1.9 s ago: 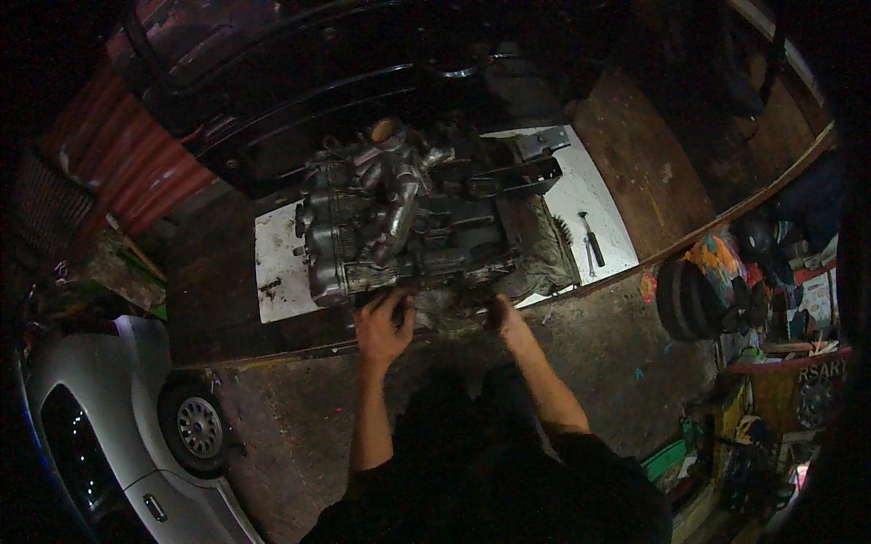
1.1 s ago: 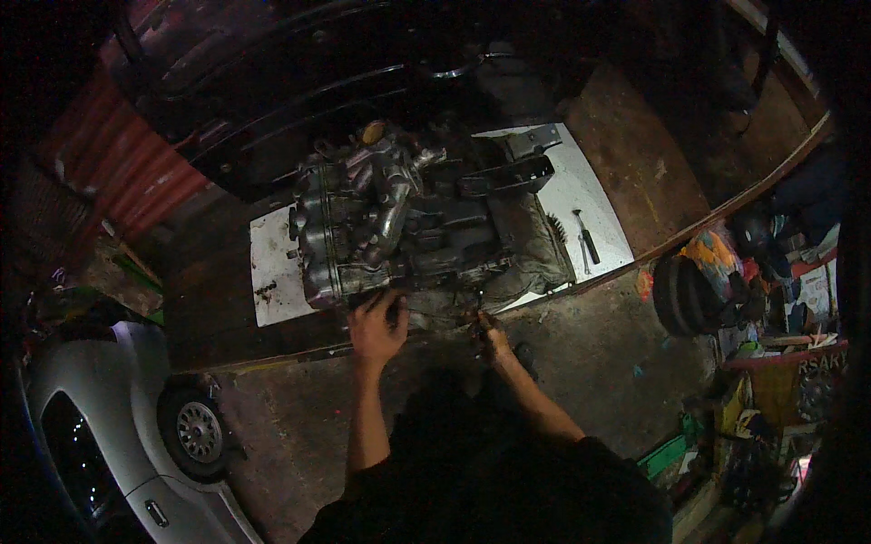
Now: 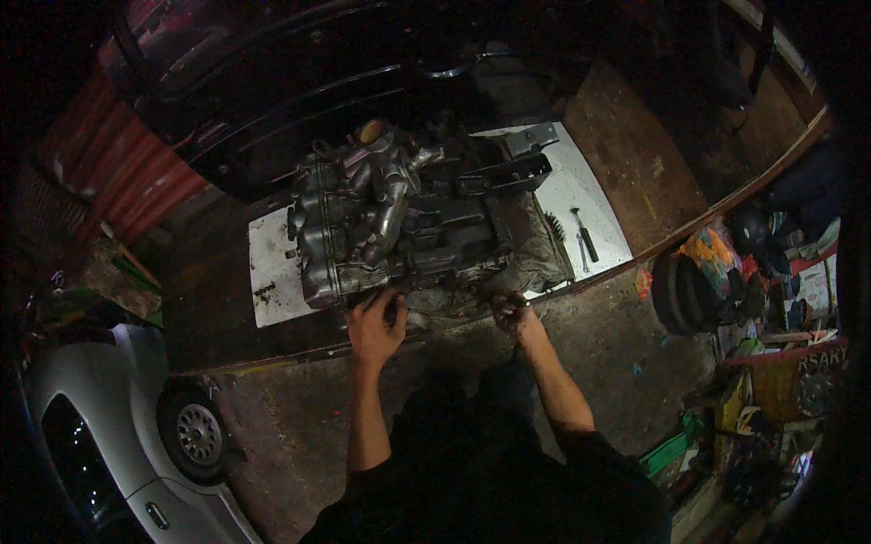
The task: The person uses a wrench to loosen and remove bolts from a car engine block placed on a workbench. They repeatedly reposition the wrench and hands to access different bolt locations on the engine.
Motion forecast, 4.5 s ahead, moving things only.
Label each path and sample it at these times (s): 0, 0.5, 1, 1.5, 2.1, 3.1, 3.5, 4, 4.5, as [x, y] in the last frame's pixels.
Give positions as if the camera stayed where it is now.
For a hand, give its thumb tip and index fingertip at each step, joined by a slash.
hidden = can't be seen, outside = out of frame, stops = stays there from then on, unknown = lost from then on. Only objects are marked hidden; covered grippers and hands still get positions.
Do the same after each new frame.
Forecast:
long metal wrench: [506, 307] [507, 305] [506, 303] [460, 306] [469, 310] [505, 297] [505, 296] [502, 297] [444, 305]
right hand: [511, 290]/[514, 295] [510, 287]/[505, 292] [508, 295]/[502, 295] [470, 295]/[456, 293] [472, 310]/[468, 305] [506, 283]/[503, 286] [507, 281]/[502, 284] [506, 279]/[500, 284] [458, 295]/[453, 294]

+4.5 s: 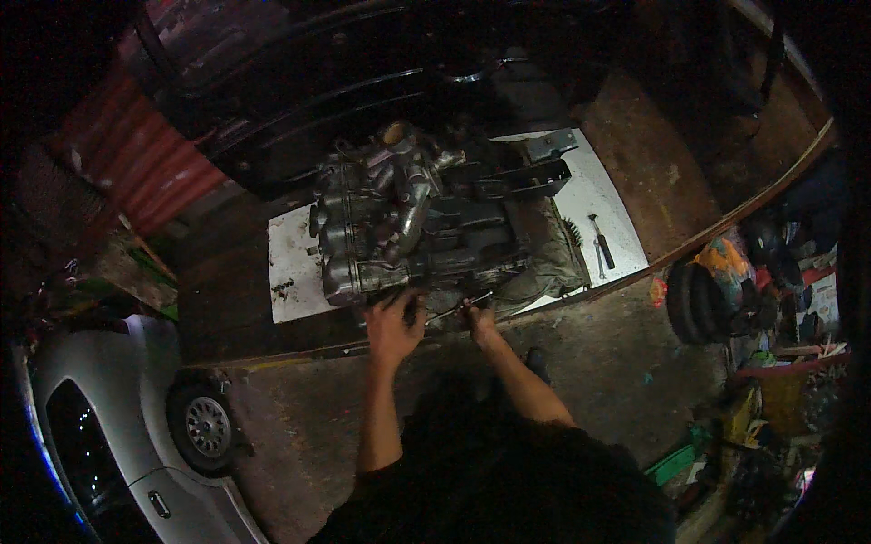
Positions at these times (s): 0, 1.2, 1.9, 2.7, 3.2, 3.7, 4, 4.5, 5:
long metal wrench: [460, 307] [495, 322] [522, 344] [426, 419] [341, 400] [302, 353] [314, 314] [312, 290] [332, 318]
left hand: [419, 303]/[418, 292] [422, 308]/[424, 295] [442, 342]/[440, 333] [362, 463]/[357, 460] [283, 426]/[278, 423] [269, 353]/[268, 346] [269, 321]/[269, 312] [272, 315]/[273, 308] [255, 315]/[259, 314]
right hand: [474, 298]/[469, 297] [498, 301]/[495, 305] [498, 341]/[501, 338] [410, 430]/[416, 423] [329, 404]/[327, 395] [295, 360]/[289, 341] [306, 315]/[308, 306] [306, 286]/[312, 286] [327, 315]/[334, 311]

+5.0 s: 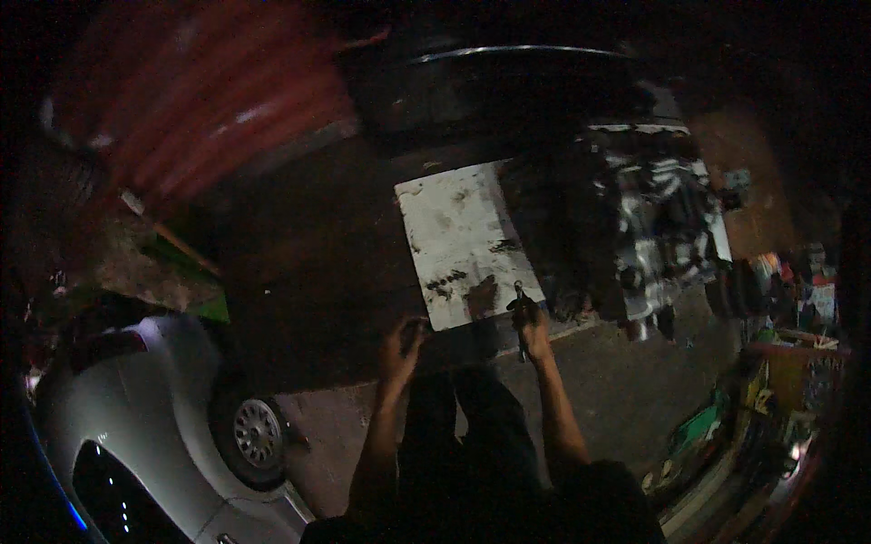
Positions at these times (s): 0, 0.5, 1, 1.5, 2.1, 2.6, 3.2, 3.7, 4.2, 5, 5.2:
long metal wrench: [521, 316] [548, 388] [599, 431] [650, 390] [671, 300] [656, 290] [672, 286] [675, 282] [687, 277] [699, 286] [699, 287]
left hand: [421, 327]/[422, 322] [531, 369]/[535, 360] [589, 404]/[596, 400] [625, 395]/[628, 387] [632, 330]/[628, 329] [631, 342]/[622, 338] [627, 328]/[622, 323] [643, 316]/[638, 312] stops
right hand: [520, 314]/[515, 306] [550, 397]/[550, 385] [605, 442]/[596, 437] [652, 398]/[649, 394] [680, 309]/[678, 299] [671, 302]/[667, 287] [679, 296]/[678, 280] [675, 299]/[681, 274] [696, 281]/[678, 272] [688, 268]/[687, 271] [685, 267]/[684, 273]

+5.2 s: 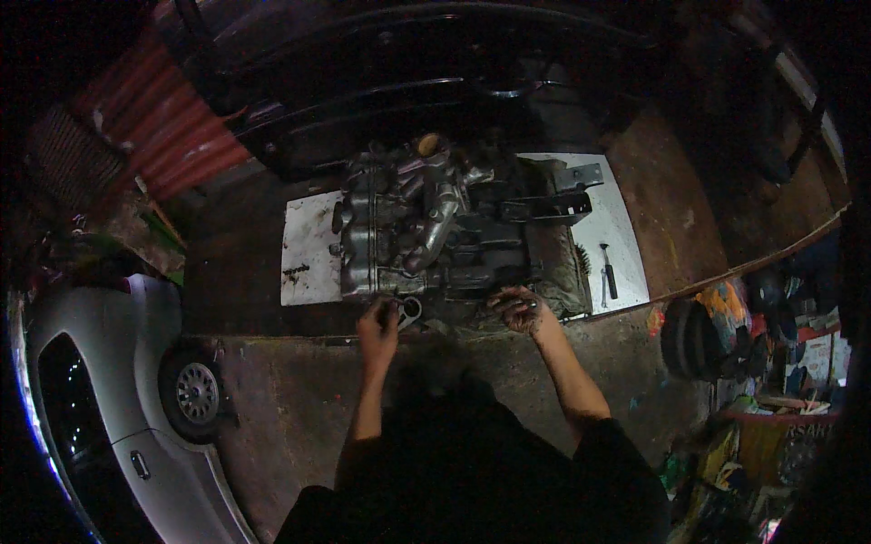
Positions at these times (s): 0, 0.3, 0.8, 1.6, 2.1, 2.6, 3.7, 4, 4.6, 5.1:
long metal wrench: [531, 310] [529, 313] [524, 316] [533, 316] [488, 317] [528, 311] [521, 309] [512, 308] [524, 310] [526, 308]
left hand: [394, 306]/[394, 305] [396, 305]/[395, 303] [387, 307]/[387, 301] [389, 304]/[389, 298] [393, 308]/[383, 297] [400, 304]/[380, 292] [397, 307]/[387, 295] [399, 310]/[391, 298] stops
right hand: [512, 286]/[501, 290] [509, 293]/[501, 298] [516, 298]/[507, 299] [541, 286]/[532, 294] [528, 268]/[504, 272] [569, 295]/[550, 294] [563, 297]/[540, 309] [560, 307]/[540, 315] [562, 311]/[552, 296] [566, 311]/[555, 295]

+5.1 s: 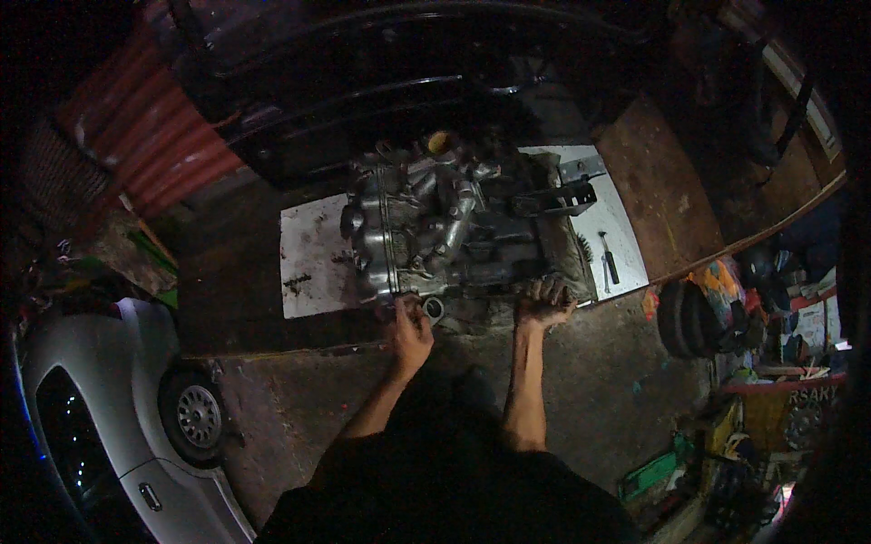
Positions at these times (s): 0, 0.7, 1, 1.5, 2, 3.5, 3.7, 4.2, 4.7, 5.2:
left hand: [419, 310]/[412, 300] [404, 329]/[379, 314] [413, 329]/[398, 320] [452, 320]/[452, 286] [458, 307]/[466, 270] stops
right hand: [578, 299]/[565, 285] [571, 298]/[551, 306] [563, 280]/[556, 297] [561, 272]/[549, 295] [557, 272]/[549, 293] [561, 272]/[547, 285] [563, 273]/[549, 293] [561, 269]/[554, 293] [563, 270]/[557, 288] [558, 269]/[553, 295]

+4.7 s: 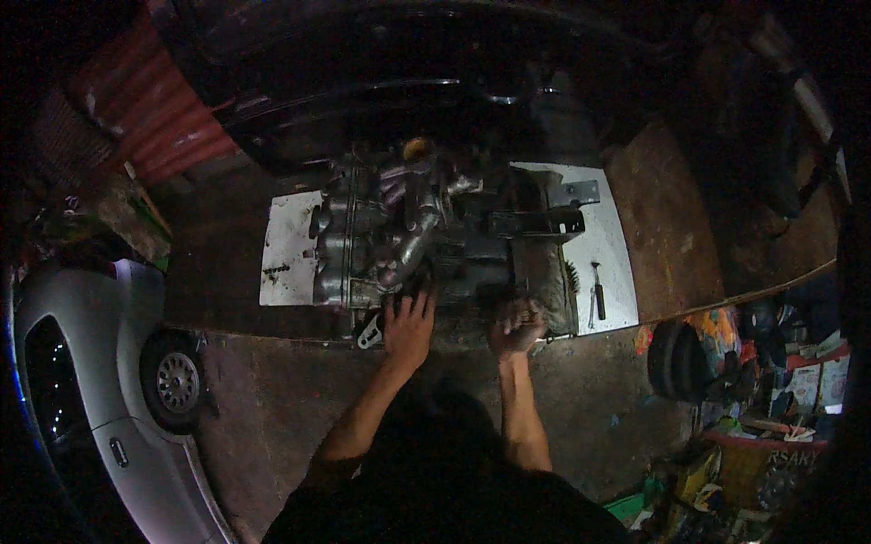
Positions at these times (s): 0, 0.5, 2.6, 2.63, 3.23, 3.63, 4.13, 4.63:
long metal wrench: [517, 330] [513, 332] [429, 325] [424, 329] [478, 350] [471, 328] [468, 320] [469, 319]
left hand: [423, 326]/[430, 290] [421, 323]/[429, 289] [309, 324]/[301, 305] [311, 324]/[301, 305] [326, 314]/[315, 296] [330, 319]/[317, 297] [332, 323]/[317, 301] [335, 325]/[319, 301]
right hand: [536, 300]/[525, 318] [529, 298]/[519, 326] [426, 330]/[429, 301] [422, 335]/[422, 304] [470, 343]/[471, 340] [496, 331]/[487, 330] [490, 322]/[484, 317] [489, 322]/[479, 316]

